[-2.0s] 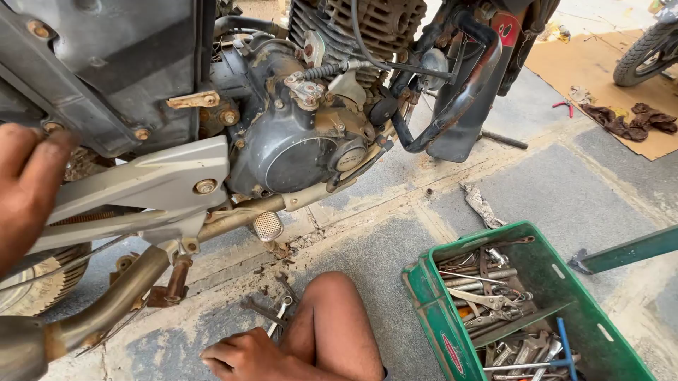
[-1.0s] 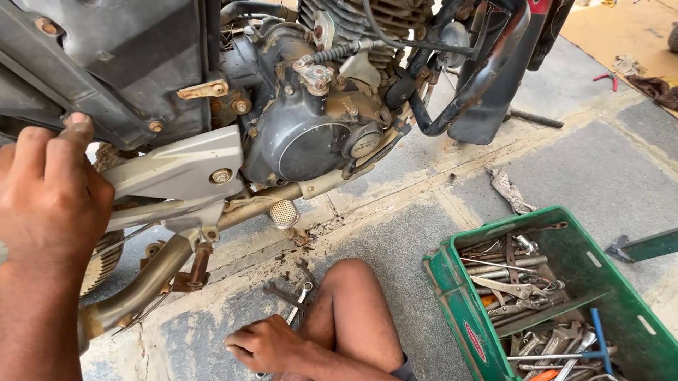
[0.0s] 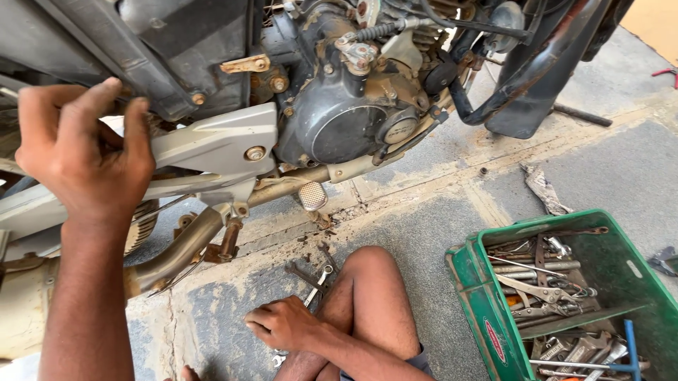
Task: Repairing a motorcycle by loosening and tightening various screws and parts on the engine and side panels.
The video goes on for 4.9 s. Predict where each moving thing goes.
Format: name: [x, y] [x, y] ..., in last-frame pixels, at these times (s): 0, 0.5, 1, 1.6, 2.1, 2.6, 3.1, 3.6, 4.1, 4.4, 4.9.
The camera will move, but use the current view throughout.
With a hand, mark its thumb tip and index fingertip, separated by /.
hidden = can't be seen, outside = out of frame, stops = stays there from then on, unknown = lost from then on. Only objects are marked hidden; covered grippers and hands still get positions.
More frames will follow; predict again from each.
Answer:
small silver wrench: [279, 359] [279, 359] [279, 359] [279, 359] [279, 359] [275, 350] [273, 341] [270, 343] [261, 303] [197, 118] [171, 99]
left hand: [130, 103]/[119, 96] [125, 94]/[120, 95] [122, 100]/[111, 100] [117, 108]/[108, 101] [134, 108]/[119, 101] [134, 118]/[127, 122] [114, 124]/[99, 97] [120, 125]/[101, 93] [131, 129]/[108, 94] [139, 133]/[110, 94] [128, 136]/[95, 91]
right hand: [248, 323]/[249, 322] [249, 323]/[251, 323] [258, 311]/[262, 310] [300, 283]/[299, 267] [306, 301]/[302, 300] [287, 361]/[292, 338] [288, 346]/[289, 330] [284, 347]/[289, 334] [283, 277]/[278, 280] [233, 116]/[238, 109] [199, 88]/[208, 74]

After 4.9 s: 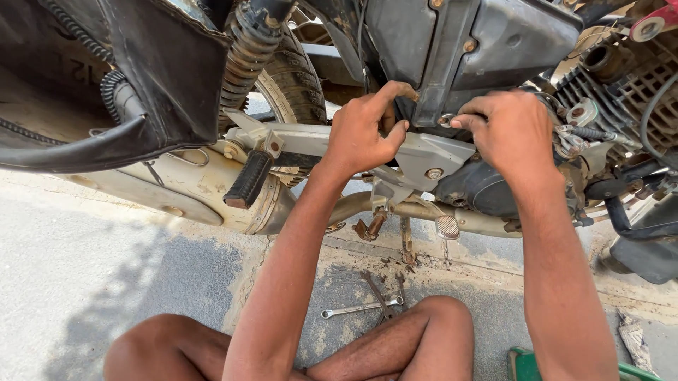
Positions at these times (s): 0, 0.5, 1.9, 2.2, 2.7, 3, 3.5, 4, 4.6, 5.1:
small silver wrench: [451, 121] [452, 125] [453, 101] [444, 118] [439, 257] [383, 318] [362, 324] stops
left hand: [404, 127]/[414, 95] [401, 130]/[418, 95] [404, 123]/[412, 96] [404, 121]/[414, 97] [390, 120]/[395, 103] [387, 116]/[391, 99] [394, 121]/[395, 106] [399, 117]/[402, 97] [398, 125]/[402, 101] [398, 123]/[401, 104]
right hand: [454, 120]/[463, 114] [450, 130]/[464, 127] [466, 95]/[479, 105] [450, 115]/[450, 124] [417, 254]/[422, 249] [377, 303]/[382, 303] [372, 307]/[383, 292] [392, 291]/[401, 290] [395, 294]/[398, 290] [383, 292]/[394, 291]

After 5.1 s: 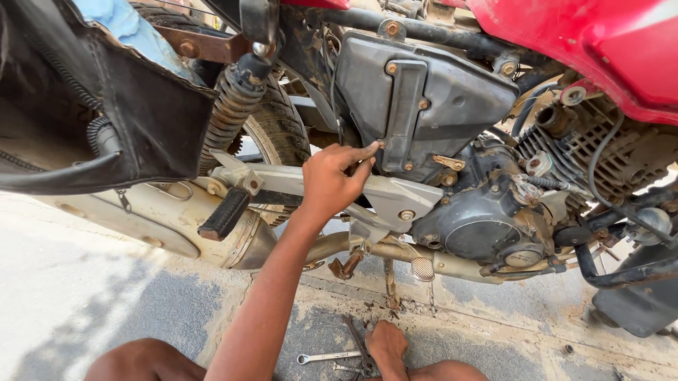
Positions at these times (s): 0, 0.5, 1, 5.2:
left hand: [374, 162]/[377, 145] [384, 150]/[377, 143] [372, 155]/[371, 153] outside
right hand: [369, 332]/[381, 331] [358, 341]/[366, 339] [353, 343]/[360, 342] outside

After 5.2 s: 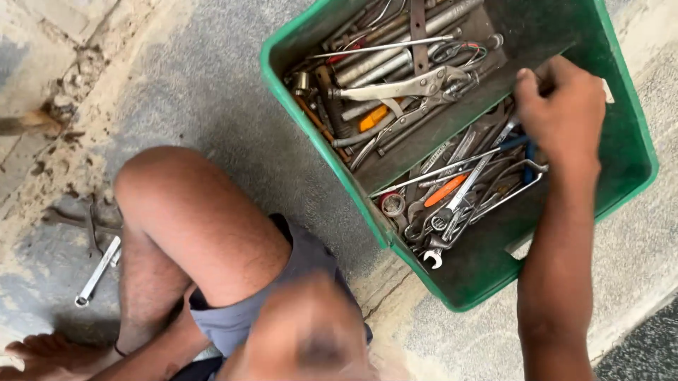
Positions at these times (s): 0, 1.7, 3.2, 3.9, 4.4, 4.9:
thin dark steel wrench: hidden hidden hidden [94, 275] outside hidden
left hand: outside/[366, 355] [112, 257]/[107, 256] [185, 241]/[186, 245] [137, 253]/[132, 247] outside outside

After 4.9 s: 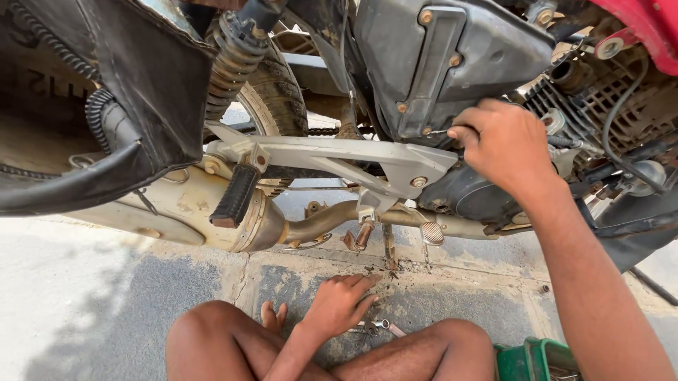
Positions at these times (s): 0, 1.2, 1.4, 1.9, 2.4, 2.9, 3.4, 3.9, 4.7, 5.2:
thin dark steel wrench: [443, 131] hidden hidden [442, 133] [453, 132] [448, 153] [450, 134] [441, 132] [451, 143] [451, 136]
left hand: [375, 300]/[377, 280] [429, 142]/[434, 75] [428, 144]/[432, 74] [428, 144]/[433, 73] [432, 141]/[438, 78] [431, 144]/[441, 72] [432, 147]/[442, 76] [432, 146]/[441, 76] [435, 139]/[445, 71] [435, 142]/[446, 66]
right hand: [454, 133]/[459, 129] [434, 122]/[447, 108] [436, 124]/[450, 110] [437, 127]/[460, 113] [452, 132]/[482, 127] [450, 157]/[457, 167] [454, 133]/[469, 129] [447, 130]/[465, 125] [458, 146]/[471, 156] [453, 137]/[481, 135]

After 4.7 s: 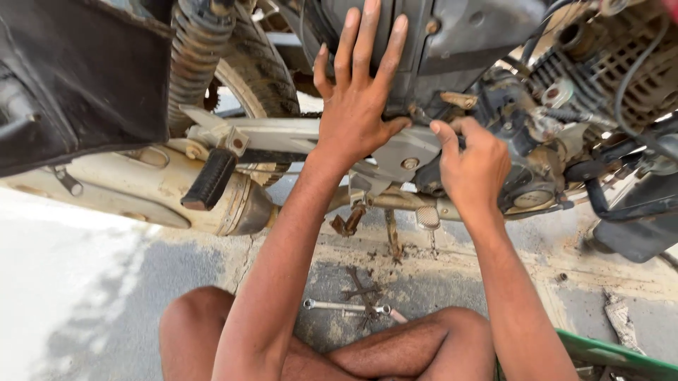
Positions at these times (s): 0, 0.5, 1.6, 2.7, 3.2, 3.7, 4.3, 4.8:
left hand: [412, 118]/[402, 39] [411, 121]/[406, 34] [404, 126]/[402, 36] [412, 123]/[408, 39] [403, 119]/[404, 38] [398, 117]/[392, 35] [408, 124]/[393, 37] [417, 133]/[395, 39]
right hand: [434, 124]/[450, 135] [425, 113]/[454, 110] [435, 133]/[449, 147] [433, 104]/[468, 97] [439, 111]/[460, 117] [438, 120]/[448, 137] [435, 127]/[435, 142] [431, 131]/[430, 145]

